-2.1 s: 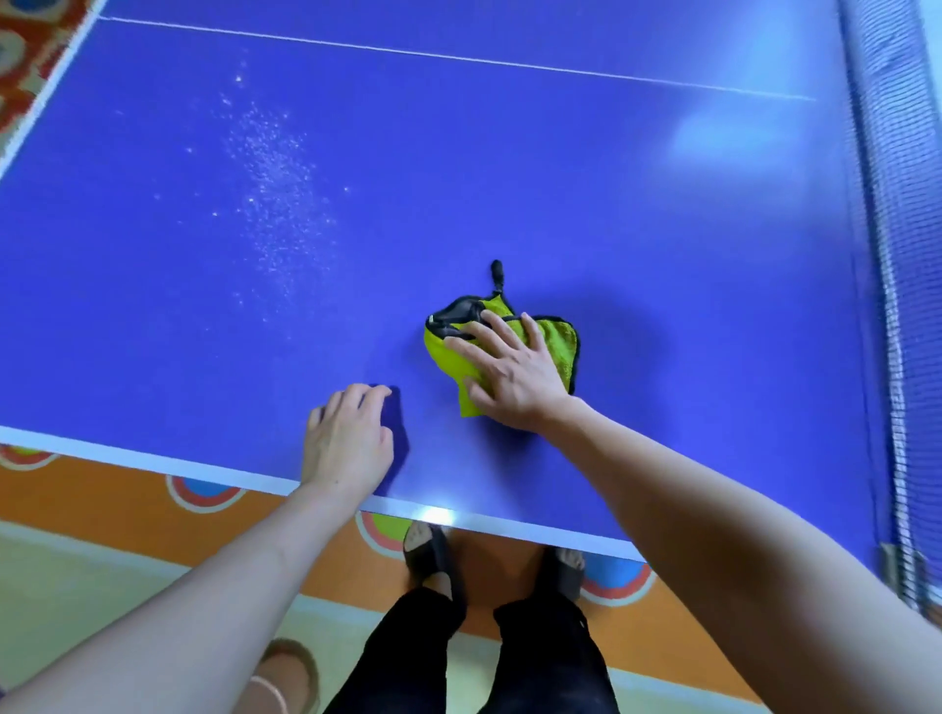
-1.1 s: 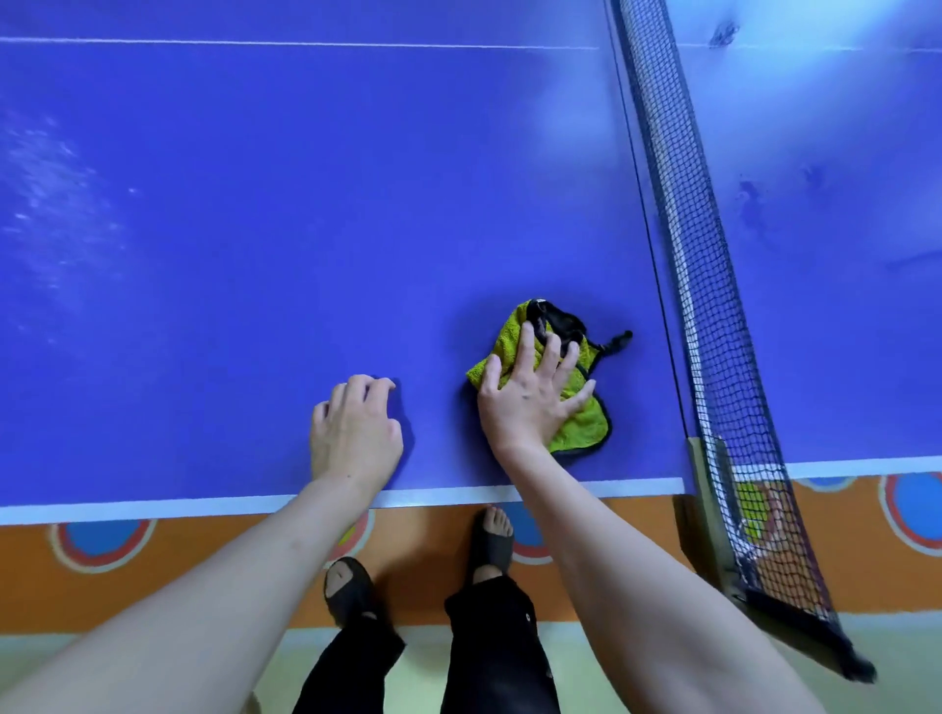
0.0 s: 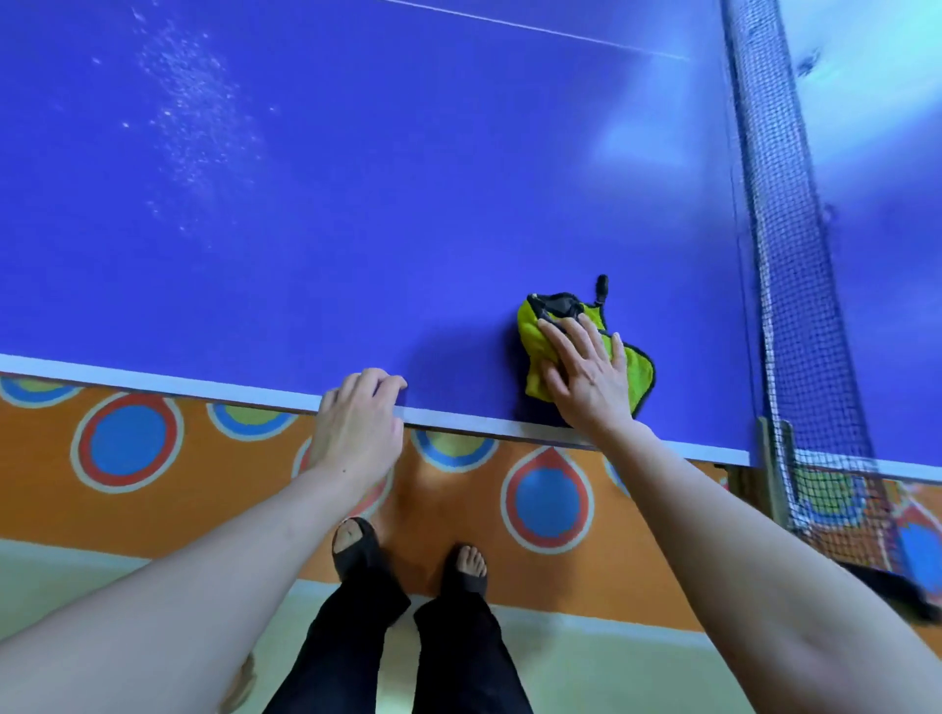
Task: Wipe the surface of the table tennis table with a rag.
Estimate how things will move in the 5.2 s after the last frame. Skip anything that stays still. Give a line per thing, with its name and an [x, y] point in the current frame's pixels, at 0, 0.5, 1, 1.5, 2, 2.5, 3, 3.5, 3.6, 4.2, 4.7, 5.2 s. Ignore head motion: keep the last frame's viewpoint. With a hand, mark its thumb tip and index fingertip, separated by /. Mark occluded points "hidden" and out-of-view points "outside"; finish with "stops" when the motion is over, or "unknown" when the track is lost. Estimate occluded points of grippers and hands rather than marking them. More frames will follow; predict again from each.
lime green rag with black trim: [581, 356] [682, 408] [489, 379] [277, 336] [263, 337] [266, 335] [279, 315] [295, 228] [304, 197] [352, 69] [363, 16] [321, 65]
left hand: [389, 415]/[396, 387] [496, 427]/[499, 403] [333, 415]/[340, 399] [119, 379]/[140, 356] [86, 350]/[114, 327] [109, 330]/[135, 303] [107, 321]/[138, 301] [135, 219]/[160, 207] [150, 195]/[174, 184] [219, 83]/[239, 72] [230, 61]/[245, 41] [155, 105]/[171, 86]
right hand: [548, 363]/[546, 322] [637, 402]/[641, 365] [436, 389]/[438, 354] [221, 338]/[232, 297] [213, 331]/[227, 293] [213, 322]/[233, 283] [236, 291]/[254, 275] [253, 215]/[267, 183] [262, 186]/[273, 156] [309, 52]/[321, 35] outside [274, 54]/[283, 38]

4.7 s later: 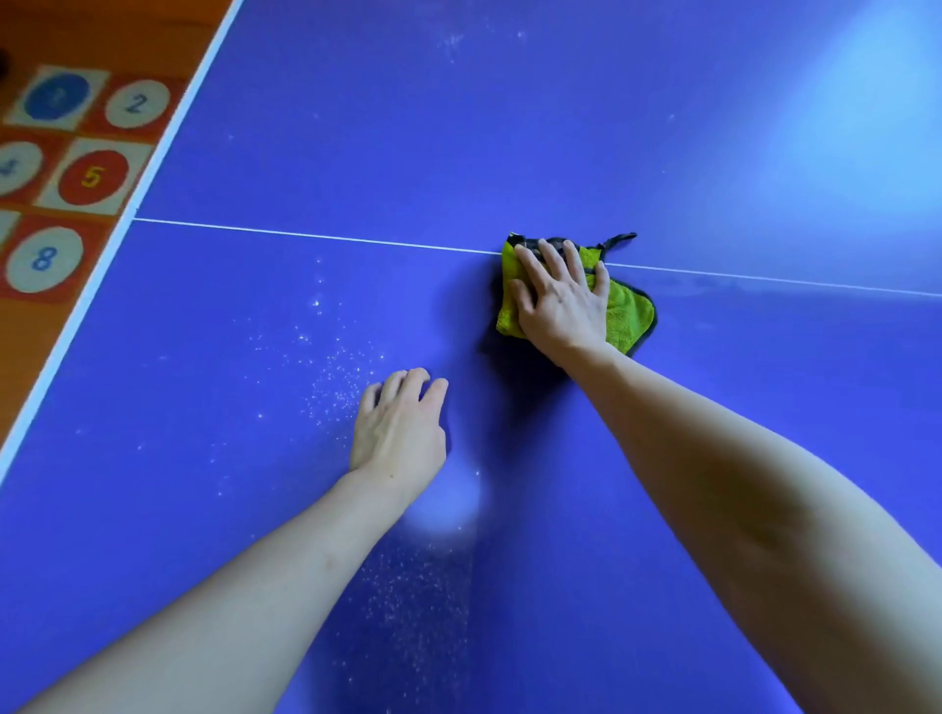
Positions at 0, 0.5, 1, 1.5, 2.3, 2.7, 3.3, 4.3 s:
lime green rag with black trim: [571, 297] [529, 389] [440, 627] [406, 673] [442, 296] [423, 330] [317, 606] [342, 287]
left hand: [423, 418]/[435, 374] [341, 522]/[354, 470] [234, 672]/[241, 619] [187, 668]/[220, 638] [200, 504]/[224, 469] [214, 508]/[225, 466] [159, 559]/[180, 499] [146, 450]/[155, 418]
right hand: [519, 283]/[523, 254] [471, 385]/[475, 348] [376, 614]/[389, 553] [341, 637]/[362, 573] [389, 277]/[399, 250] [364, 319]/[374, 289] [258, 593]/[270, 532] [290, 277]/[301, 243]

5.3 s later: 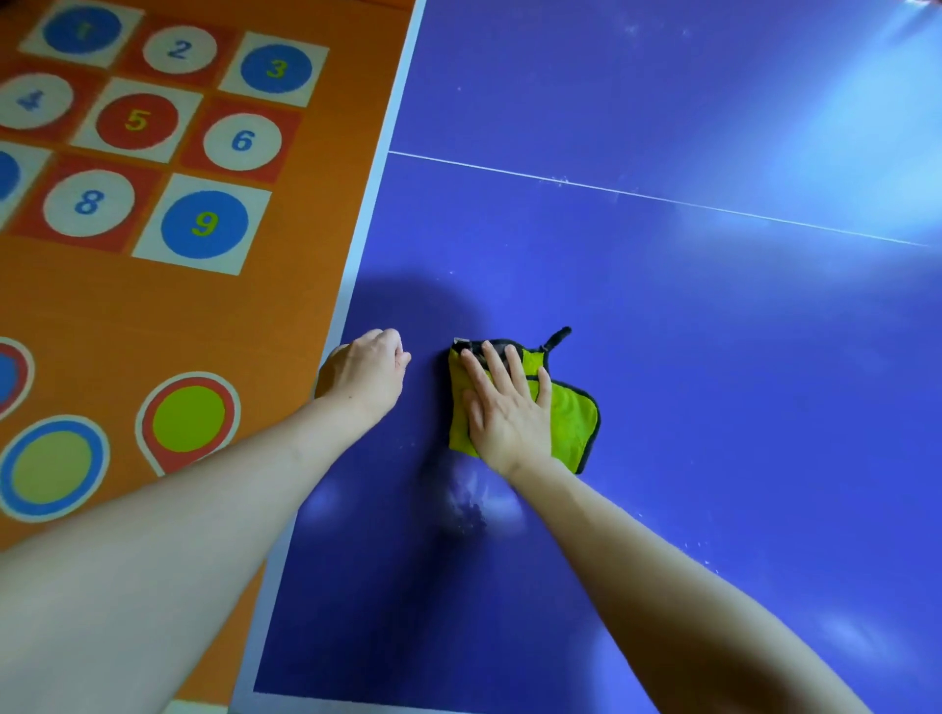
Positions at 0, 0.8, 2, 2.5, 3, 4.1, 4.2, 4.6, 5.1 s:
lime green rag with black trim: [520, 406] [516, 199] [428, 281] [426, 186] [417, 330] [447, 325] [456, 351] [523, 307] [690, 269]
left hand: [400, 345]/[393, 355] [374, 308]/[383, 266] [308, 345]/[333, 303] unknown
right hand: [474, 395]/[473, 354] [477, 183]/[480, 160] [384, 270]/[383, 241] [378, 175]/[379, 152] [364, 329]/[357, 299] [400, 315]/[401, 282] [409, 343]/[409, 308] [487, 291]/[486, 261] [667, 241]/[675, 220]

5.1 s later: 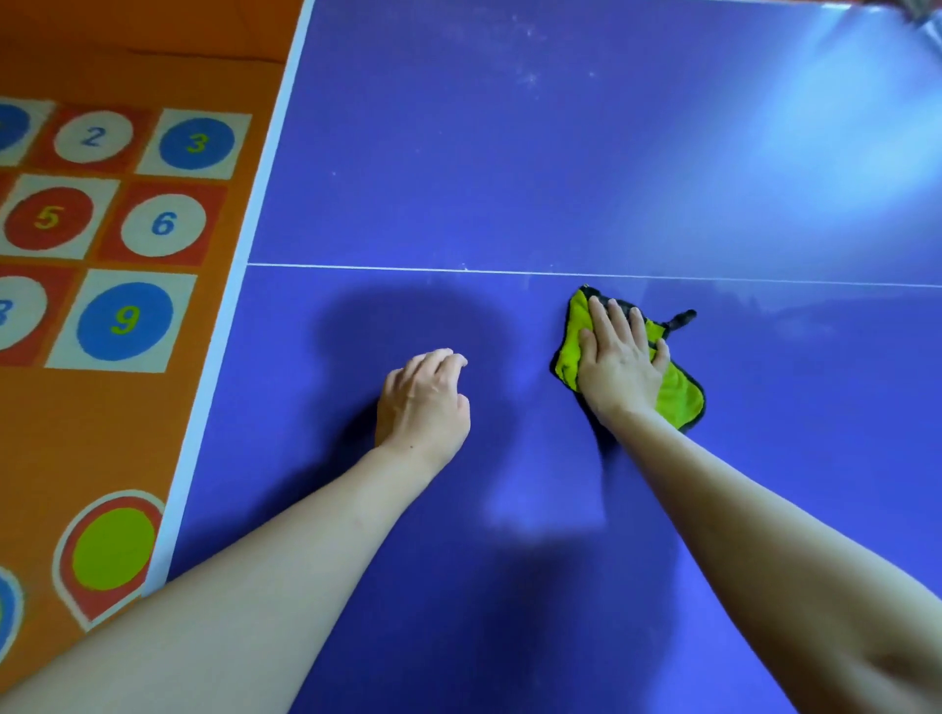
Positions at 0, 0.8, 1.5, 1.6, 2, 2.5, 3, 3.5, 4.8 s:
lime green rag with black trim: [624, 361] [599, 320] [335, 283] [297, 290] [307, 348] [616, 338] [573, 374] [300, 364] [592, 473]
left hand: [447, 391]/[459, 358] [405, 376]/[416, 350] [180, 423]/[186, 391] [156, 439]/[163, 405] [181, 455]/[191, 426] [436, 428]/[447, 400] [360, 473]/[370, 441] [171, 552]/[184, 516] [400, 563]/[412, 524]
right hand: [591, 331]/[599, 301] [561, 303]/[570, 270] [284, 268]/[291, 236] [239, 283]/[240, 250] [266, 372]/[247, 339] [575, 337]/[568, 297] [535, 345]/[562, 314] [237, 363]/[252, 320] [551, 441]/[575, 402]

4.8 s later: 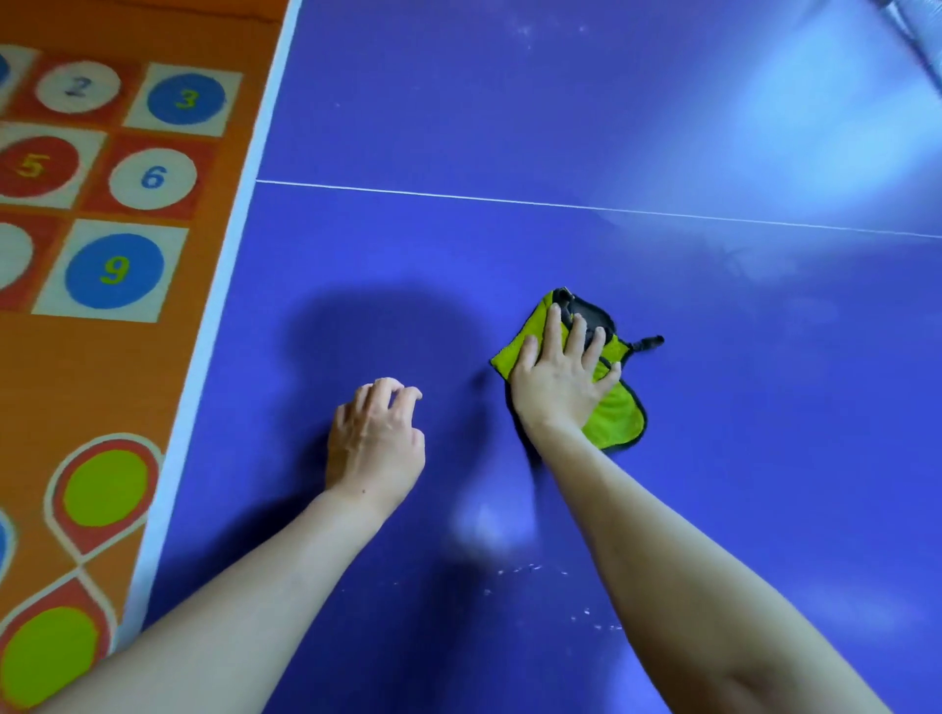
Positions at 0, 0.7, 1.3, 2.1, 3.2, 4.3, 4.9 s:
lime green rag with black trim: [571, 371] [264, 394] [527, 426] [559, 500] [381, 508] [621, 529] outside
left hand: [398, 435]/[409, 404] [146, 561]/[154, 516] [385, 541]/[396, 499] [362, 585]/[374, 540] outside/[240, 677] outside outside
right hand: [535, 340]/[557, 310] [202, 406]/[199, 365] [486, 439]/[468, 396] [518, 468]/[543, 428] [336, 529]/[313, 492] [573, 534]/[561, 484] outside/[598, 661]

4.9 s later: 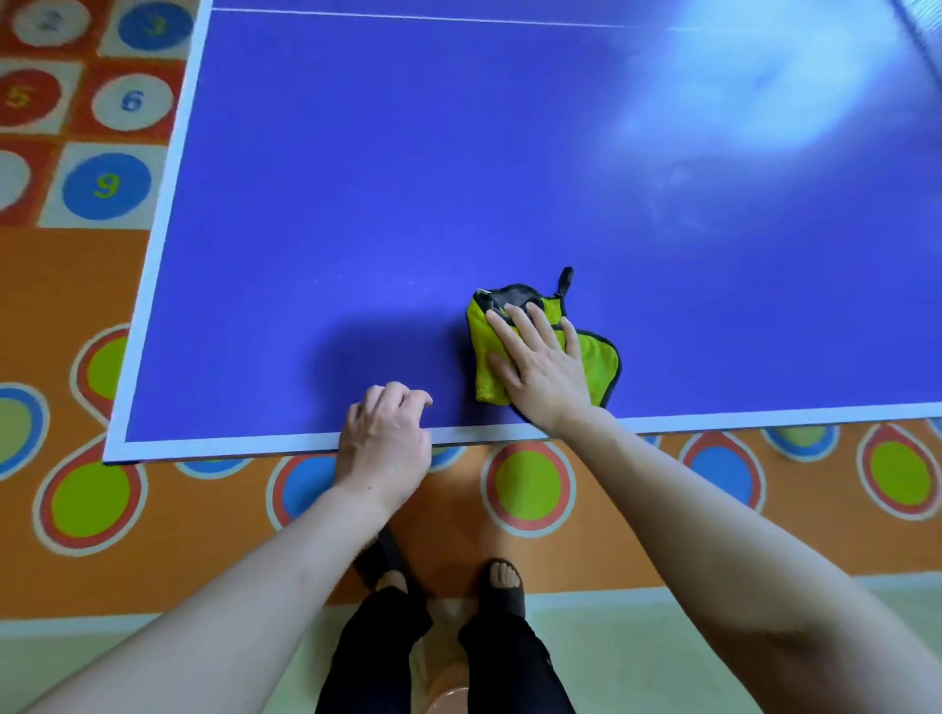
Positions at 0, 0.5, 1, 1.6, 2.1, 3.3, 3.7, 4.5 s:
lime green rag with black trim: [539, 350] [538, 422] [484, 310] [429, 392] [387, 258] [288, 395] [230, 276] [185, 326]
left hand: [408, 434]/[421, 407] [414, 484]/[420, 453] [362, 430]/[366, 403] [313, 449]/[313, 422] [262, 457]/[260, 418] [126, 453]/[130, 419] [118, 467]/[110, 419] [77, 497]/[85, 452]
right hand: [498, 355]/[496, 315] [489, 432]/[487, 385] [439, 312]/[434, 274] [379, 404]/[377, 356] [340, 256]/[341, 223] [232, 417]/[228, 376] [171, 280]/[170, 246] [125, 335]/[116, 304]

